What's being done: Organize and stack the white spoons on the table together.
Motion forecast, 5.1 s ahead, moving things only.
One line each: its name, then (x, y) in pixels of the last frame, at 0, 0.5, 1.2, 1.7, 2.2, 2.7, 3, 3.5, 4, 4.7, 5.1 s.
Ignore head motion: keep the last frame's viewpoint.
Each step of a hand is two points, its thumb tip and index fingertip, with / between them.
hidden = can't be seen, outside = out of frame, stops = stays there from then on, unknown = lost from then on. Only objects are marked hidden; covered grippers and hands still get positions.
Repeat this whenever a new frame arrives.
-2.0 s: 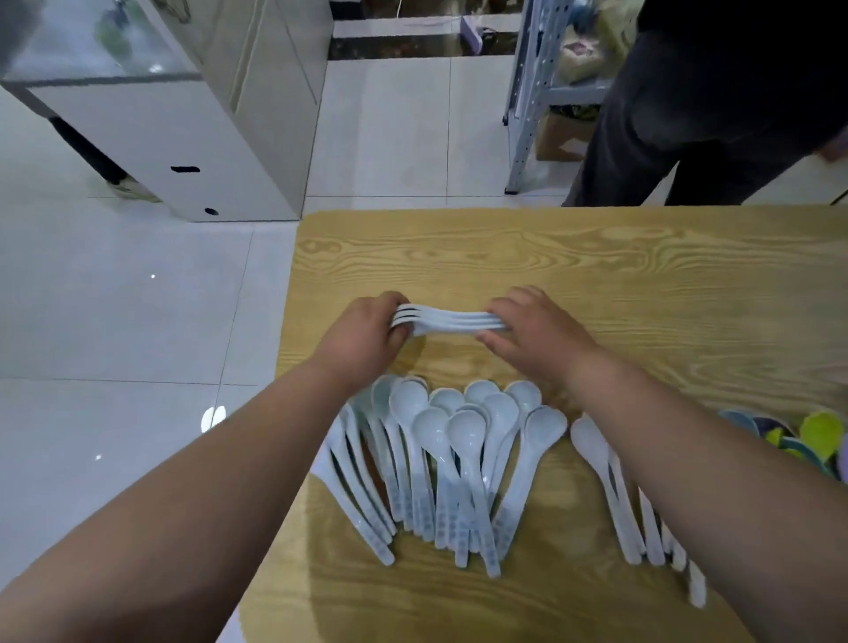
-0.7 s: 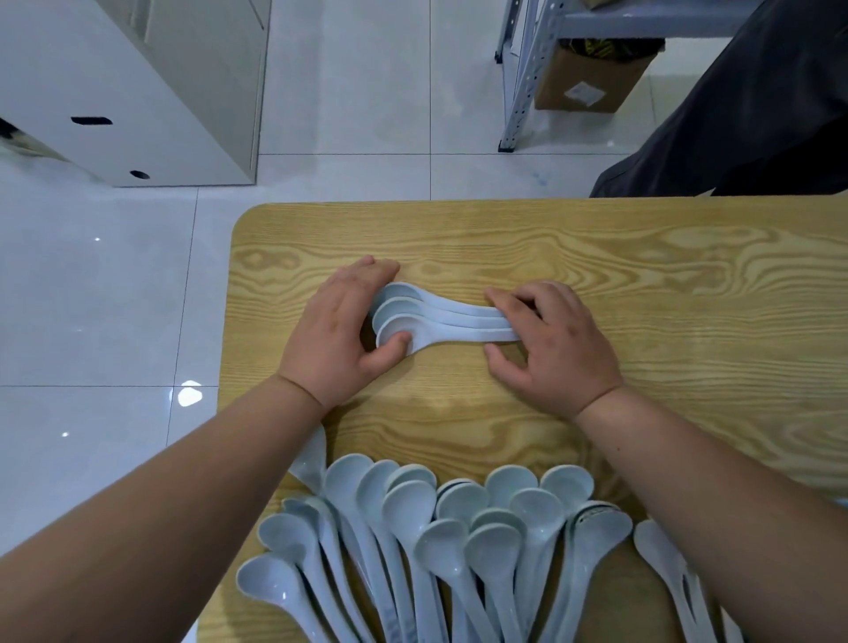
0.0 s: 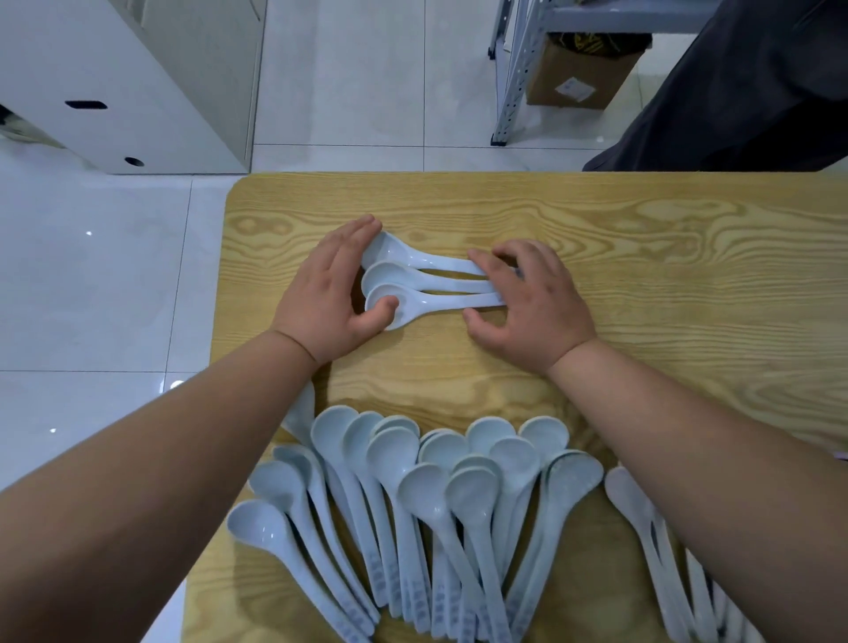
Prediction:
bunch of white spoons: (466, 541) (466, 541) (455, 539) outside outside outside outside outside outside (489, 476) (442, 347)
left hand: (394, 294)/(374, 227) (299, 619)/(298, 575) (387, 511)/(396, 513) outside outside outside outside/(425, 636) outside outside (437, 501)/(445, 451) (412, 364)/(403, 335)
right hand: (470, 310)/(477, 254) (502, 542)/(493, 473) (490, 608)/(482, 520) outside outside/(526, 630) outside/(591, 583) outside outside outside (546, 511)/(551, 487) (487, 367)/(489, 347)

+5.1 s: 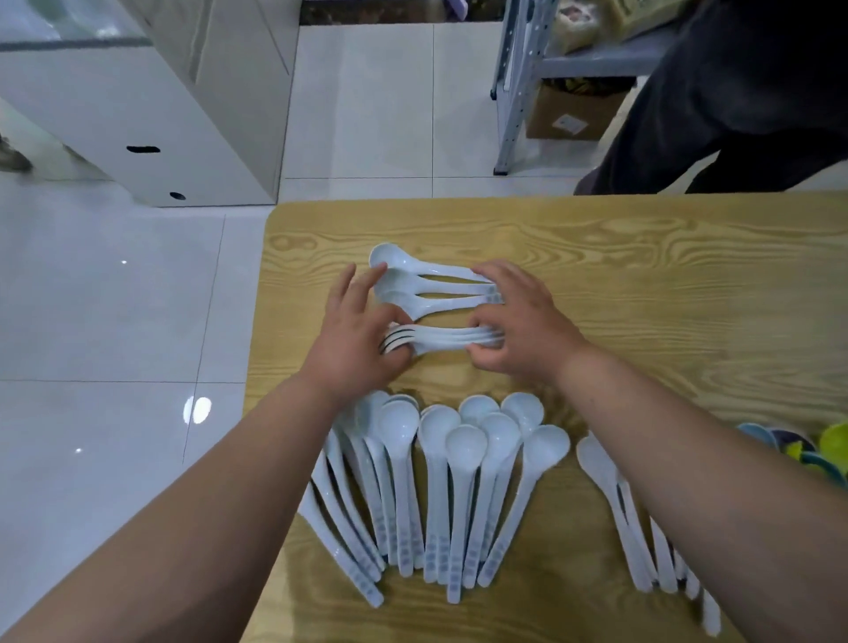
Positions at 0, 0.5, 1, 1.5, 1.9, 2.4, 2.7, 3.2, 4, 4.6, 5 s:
bunch of white spoons: (437, 338) (434, 308) (429, 302) hidden hidden hidden hidden hidden hidden hidden hidden
bunch of white spoons: (341, 524) (341, 524) (341, 524) (341, 524) (341, 524) (341, 524) (341, 524) (341, 524) (341, 524) (341, 524) (329, 504)
left hand: (411, 347)/(404, 327) (408, 310)/(407, 285) (408, 298)/(394, 247) (413, 299)/(400, 255) (415, 303)/(405, 261) (416, 318)/(403, 279) (407, 327)/(399, 283) (414, 324)/(407, 262) outside outside (286, 506)/(281, 428)
right hand: (473, 353)/(476, 337) (465, 315)/(464, 298) (463, 306)/(455, 277) (458, 304)/(464, 264) (456, 308)/(463, 270) (449, 316)/(454, 272) (450, 321)/(454, 279) (448, 327)/(449, 271) outside outside (366, 630)/(358, 614)

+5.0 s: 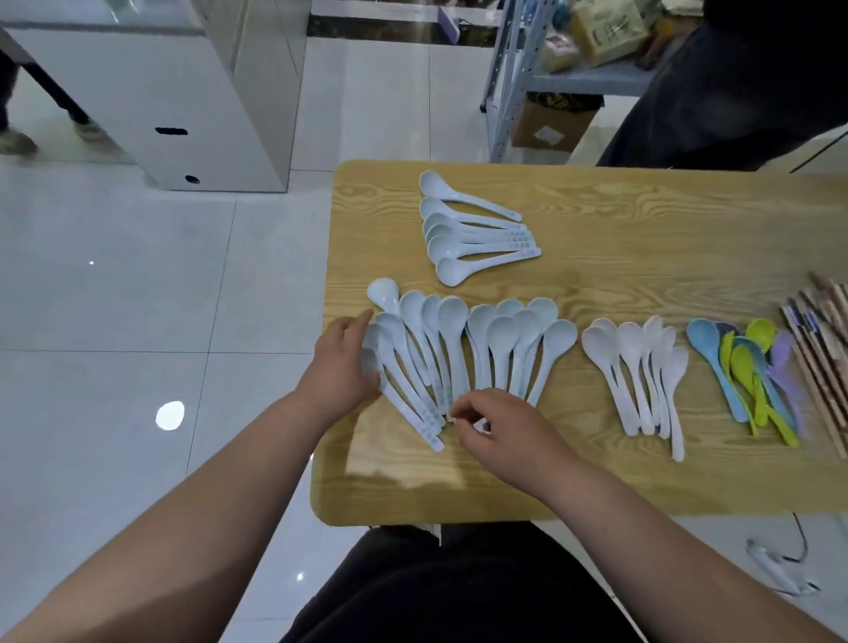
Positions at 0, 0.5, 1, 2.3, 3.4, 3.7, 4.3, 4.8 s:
bunch of white spoons: (400, 378) (401, 415) (375, 441) (579, 446) (483, 276) (480, 280) (473, 277) (483, 268)
left hand: (372, 373)/(366, 317) (357, 380)/(358, 355) (323, 436)/(338, 426) (557, 401)/(562, 395) (464, 274)/(459, 263) (460, 282)/(454, 267) (457, 275)/(454, 254) (453, 266)/(466, 248)
right hand: (457, 421)/(448, 417) (426, 388)/(414, 375) (408, 399)/(396, 378) (608, 442)/(582, 483) (513, 272)/(503, 258) (509, 283)/(506, 272) (501, 276)/(481, 261) (485, 209)/(474, 200)

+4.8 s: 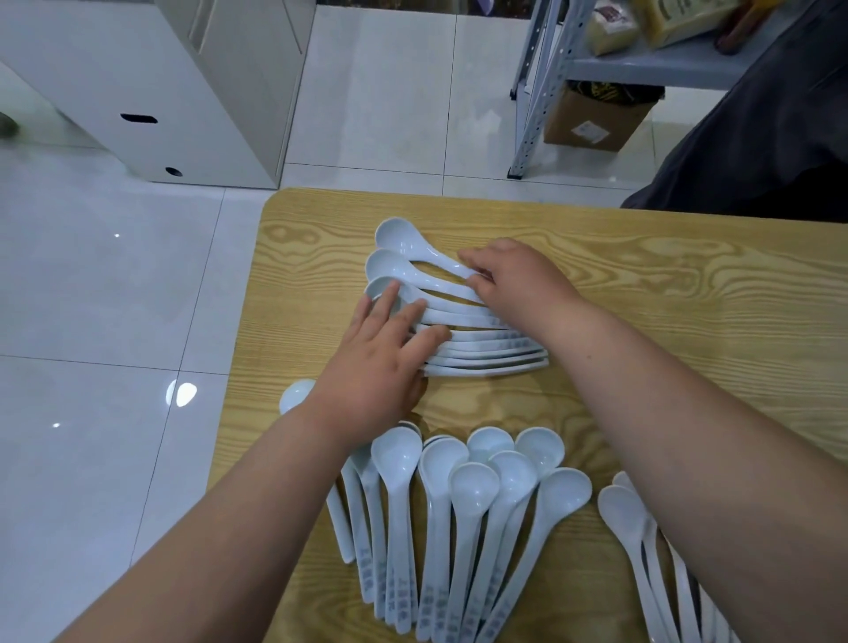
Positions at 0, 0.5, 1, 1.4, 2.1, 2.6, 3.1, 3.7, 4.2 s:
stack of white spoons: (441, 294) (438, 328) (441, 317) (438, 308) stops
left hand: (411, 368)/(435, 335) (408, 369)/(417, 348) (422, 353)/(395, 261) (408, 338)/(401, 251) (409, 328)/(396, 254) (403, 339)/(393, 265) (404, 338)/(391, 261) (417, 345)/(403, 266) (409, 327)/(400, 265)
right hand: (471, 273)/(459, 255) (440, 385)/(453, 303) (450, 370)/(473, 283) (464, 352)/(473, 280) (473, 348)/(488, 275) (470, 344)/(482, 275) (466, 345)/(480, 274) (452, 350)/(473, 265) (458, 339)/(474, 267)

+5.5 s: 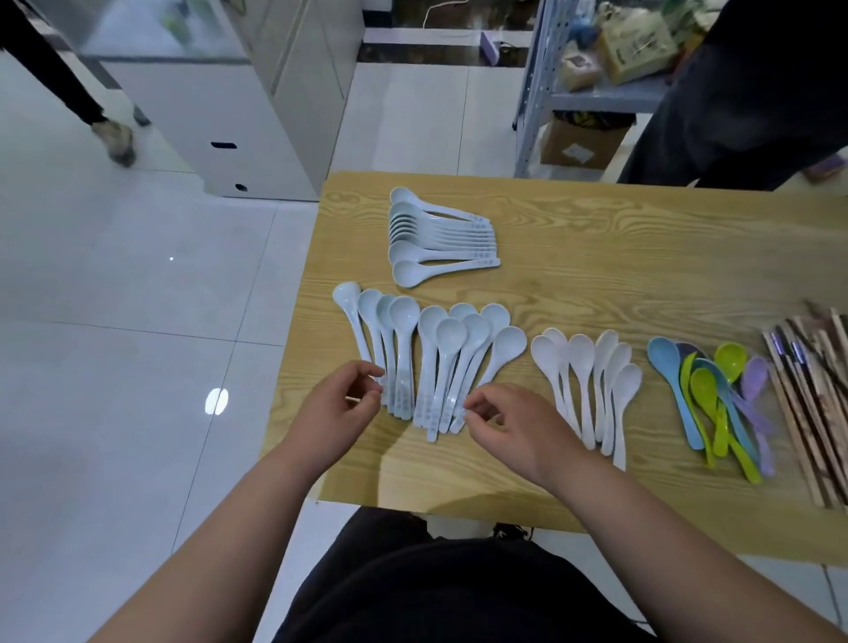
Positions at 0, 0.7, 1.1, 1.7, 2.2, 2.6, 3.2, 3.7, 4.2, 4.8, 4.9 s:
bunch of white spoons: (457, 362) (463, 363) (478, 358) (453, 389) (447, 422) (428, 445) (371, 429) (414, 361) (448, 309) (435, 275) (434, 278)
left hand: (375, 391)/(385, 376) (426, 335)/(433, 311) (448, 328)/(440, 326) (431, 340)/(439, 343) (418, 380)/(430, 375) (402, 377)/(412, 371) (332, 402)/(342, 369) (386, 357)/(400, 329) (424, 298)/(425, 273) (410, 266)/(413, 255) (408, 273)/(411, 263)
right hand: (467, 413)/(462, 409) (461, 394)/(482, 375) (481, 403)/(489, 386) (489, 430)/(479, 411) (486, 460)/(456, 428) (460, 459)/(420, 434) (374, 457)/(368, 469) (446, 377)/(466, 401) (472, 317)/(463, 302) (465, 280)/(458, 265) (466, 283)/(457, 266)

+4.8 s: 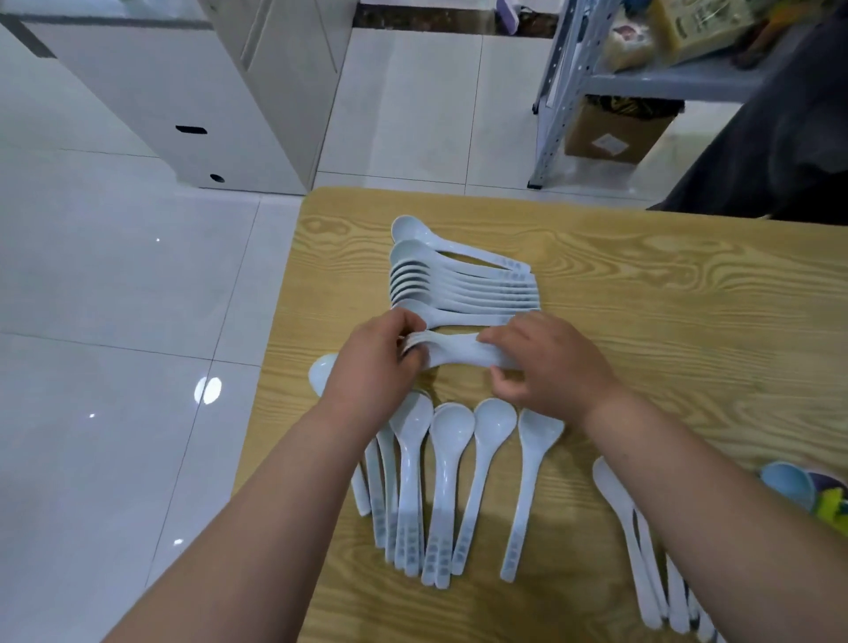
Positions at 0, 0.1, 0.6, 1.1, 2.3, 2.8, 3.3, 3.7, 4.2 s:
stack of white spoons: (458, 280) (458, 280) (458, 280) (456, 283) (453, 293) (453, 295) (451, 293) (455, 297) (462, 297)
bunch of white spoons: (454, 349) (452, 350) (444, 342) (466, 332) hidden hidden hidden hidden hidden
left hand: (420, 346)/(425, 330) (417, 353)/(421, 338) (416, 350)/(409, 289) (431, 345)/(428, 274) (422, 340)/(422, 245) (411, 327)/(416, 253) (409, 325)/(415, 254) (408, 339)/(417, 259) (442, 349)/(435, 262)
right hand: (500, 366)/(488, 339) (499, 366)/(487, 339) (485, 358)/(465, 335) (479, 267)/(474, 232) (466, 344)/(483, 261) (479, 334)/(486, 258) (473, 331)/(493, 258) (478, 344)/(495, 260) (477, 351)/(487, 258)

